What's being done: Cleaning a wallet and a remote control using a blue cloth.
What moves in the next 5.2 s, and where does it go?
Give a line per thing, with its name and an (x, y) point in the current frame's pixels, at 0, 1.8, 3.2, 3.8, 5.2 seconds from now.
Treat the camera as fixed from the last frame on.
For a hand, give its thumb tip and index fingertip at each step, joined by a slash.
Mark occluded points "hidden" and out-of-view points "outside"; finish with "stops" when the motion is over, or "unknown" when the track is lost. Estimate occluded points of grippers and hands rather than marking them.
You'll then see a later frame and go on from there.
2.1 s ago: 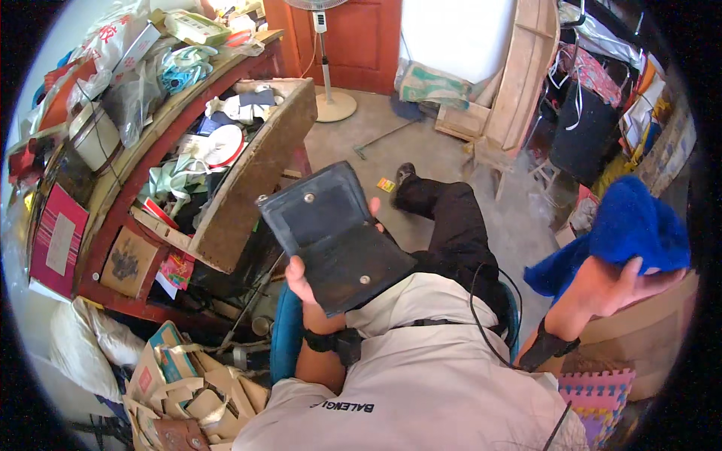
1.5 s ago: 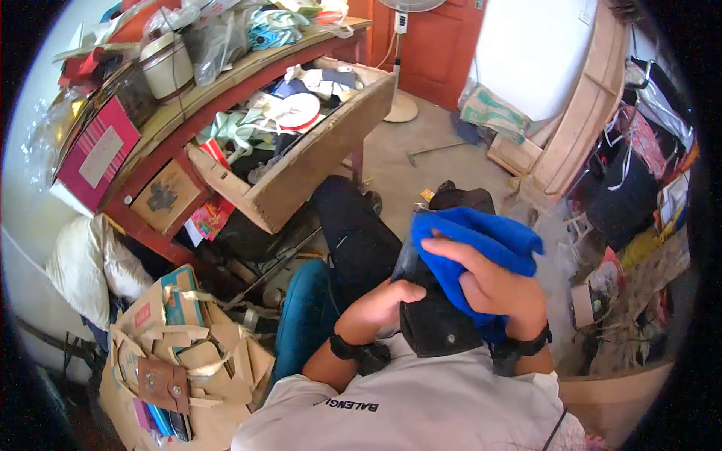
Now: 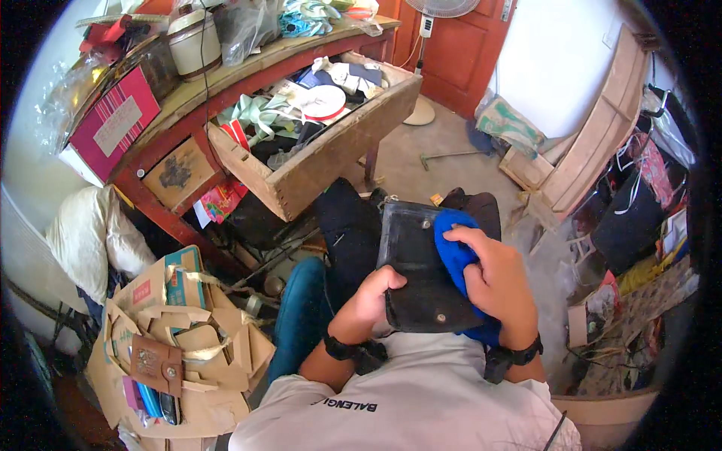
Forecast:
black leather wallet: (422, 268) (405, 266) (426, 258) (456, 272) (428, 261)
blue cloth: (460, 259) (464, 265) (465, 270) (542, 267) (478, 252)
left hand: (399, 278)/(433, 262) (376, 276)/(413, 245) (358, 235)/(415, 225) (435, 255)/(463, 228) (413, 247)/(417, 211)
right hand: (472, 265)/(450, 237) (489, 262)/(467, 222) (478, 287)/(448, 262) (537, 291)/(539, 238) (460, 254)/(445, 240)

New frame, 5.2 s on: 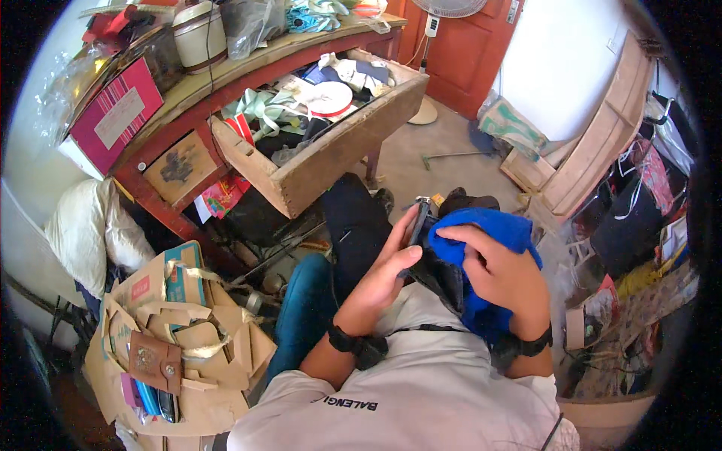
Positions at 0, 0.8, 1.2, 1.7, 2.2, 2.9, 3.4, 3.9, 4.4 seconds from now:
black leather wallet: (432, 262) (452, 259) (456, 262) (446, 253) (429, 241) (421, 225) (403, 231) (399, 227) (417, 219)
blue cloth: (483, 254) (493, 282) (490, 286) (490, 285) (550, 309) (455, 316) (454, 330) (451, 326) (439, 313)
left hand: (418, 248)/(421, 211) (437, 262)/(443, 223) (445, 262)/(446, 216) (436, 251)/(430, 210) (436, 245)/(415, 199) (444, 257)/(415, 195) (424, 258)/(375, 194) (406, 251)/(374, 198) (414, 247)/(408, 206)
right hand: (465, 256)/(450, 241) (483, 247)/(490, 231) (483, 258)/(492, 239) (477, 250)/(489, 236) (578, 282)/(556, 242) (449, 283)/(443, 249) (430, 290)/(431, 276) (429, 289)/(413, 261) (433, 270)/(422, 233)

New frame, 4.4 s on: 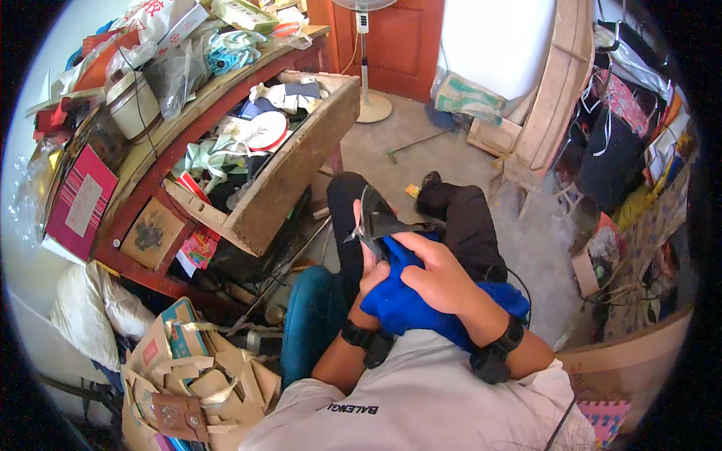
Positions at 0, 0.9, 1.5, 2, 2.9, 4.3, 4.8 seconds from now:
black leather wallet: (379, 223) (381, 229) (367, 233) (330, 240) (378, 226) (343, 238) (369, 231)
blue cloth: (423, 310) (469, 292) (464, 292) (403, 292) (443, 297) (407, 296) (427, 294)
left hand: (380, 253)/(369, 211) (346, 251)/(332, 214) (332, 250)/(322, 224) (301, 272)/(281, 234) (347, 248)/(336, 217) (337, 255)/(314, 218) (349, 234)/(358, 210)
right hand: (405, 270)/(385, 237) (381, 286)/(381, 277) (383, 296)/(358, 281) (393, 265)/(373, 257) (387, 286)/(376, 274) (384, 263)/(359, 222) (412, 277)/(394, 263)

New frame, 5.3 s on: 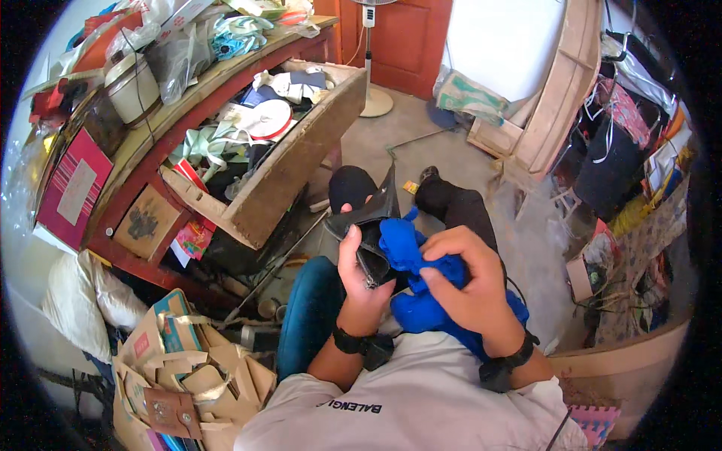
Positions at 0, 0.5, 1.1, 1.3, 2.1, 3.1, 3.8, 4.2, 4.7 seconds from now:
black leather wallet: (370, 225) (374, 232) (338, 240) (360, 238) (391, 235) (363, 217) (336, 266) (378, 273) (424, 272)
blue cloth: (429, 288) (443, 303) (449, 289) (438, 297) (449, 295) (435, 300) (422, 309) (426, 302) (453, 308)
left hand: (346, 228)/(354, 202) (375, 247)/(346, 211) (326, 247)/(306, 216) (358, 243)/(334, 212) (354, 234)/(363, 205) (357, 237)/(325, 216) (324, 286)/(308, 223) (384, 285)/(370, 259) (426, 286)/(424, 264)
right hand: (433, 270)/(435, 252) (403, 282)/(380, 244) (452, 216)/(451, 207) (418, 253)/(421, 206) (441, 233)/(449, 236) (395, 279)/(408, 271) (379, 300)/(360, 254) (416, 280)/(405, 257) (453, 279)/(451, 264)

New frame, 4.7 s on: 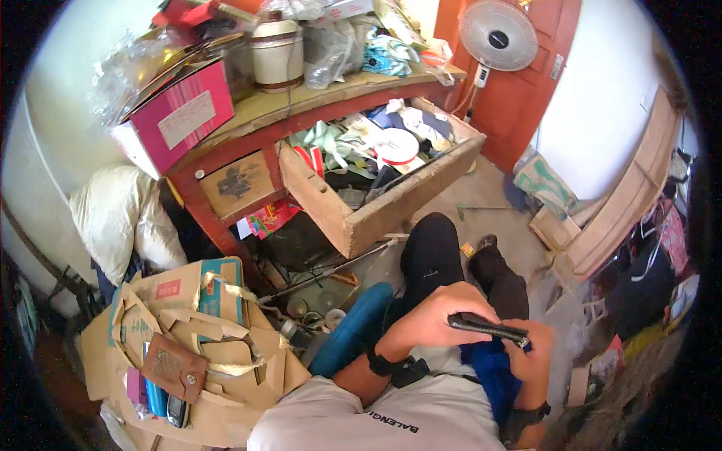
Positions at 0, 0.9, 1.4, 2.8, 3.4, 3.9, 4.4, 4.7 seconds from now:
black leather wallet: (487, 328) (422, 305) (391, 310) (167, 356) stops
blue cloth: (491, 366) (462, 316) (436, 332) (249, 378) (252, 353) (516, 244) (514, 274) (535, 295)
left hand: (486, 340)/(494, 320) (417, 330)/(409, 314) (412, 303)/(394, 289) (328, 271)/(345, 243) (314, 288)/(336, 263) (455, 328)/(460, 282) (522, 286)/(536, 260) (389, 169)/(373, 157)
right hand: (500, 343)/(505, 329) (477, 261)/(477, 250) (427, 278)/(422, 263) (183, 331)/(189, 326) (244, 300)/(234, 268) (586, 214)/(562, 173) (496, 281)/(501, 257) (534, 328)/(545, 315)

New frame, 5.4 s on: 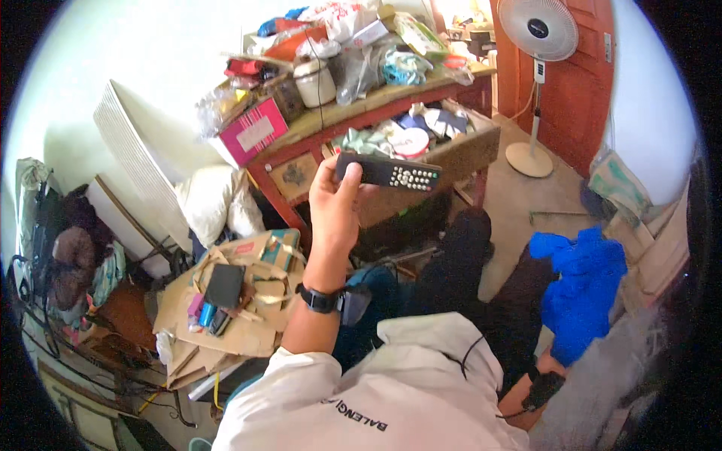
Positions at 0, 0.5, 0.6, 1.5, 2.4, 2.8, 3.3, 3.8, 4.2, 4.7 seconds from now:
blue cloth: (581, 288) (499, 304) (493, 305) (514, 308) (504, 297) (481, 312) (476, 314) (488, 316) stops
black remote control: (388, 173) (485, 270) (494, 276) (482, 281) (472, 280) (470, 280) (478, 285) stops
left hand: (352, 166)/(354, 158) (451, 277)/(447, 267) (469, 298)/(464, 283) (470, 305)/(480, 294) (462, 312)/(464, 304) (462, 309)/(462, 296) (466, 320)/(458, 293) (467, 320)/(464, 302) stops
right hand: (559, 349)/(572, 334) (487, 298)/(506, 249) (485, 304)/(515, 245) (544, 269)/(515, 251) (531, 269)/(512, 252) (489, 289)/(489, 254) (490, 288)/(485, 260) (502, 281)/(493, 263) (493, 286)/(492, 259) (503, 272)/(491, 263)

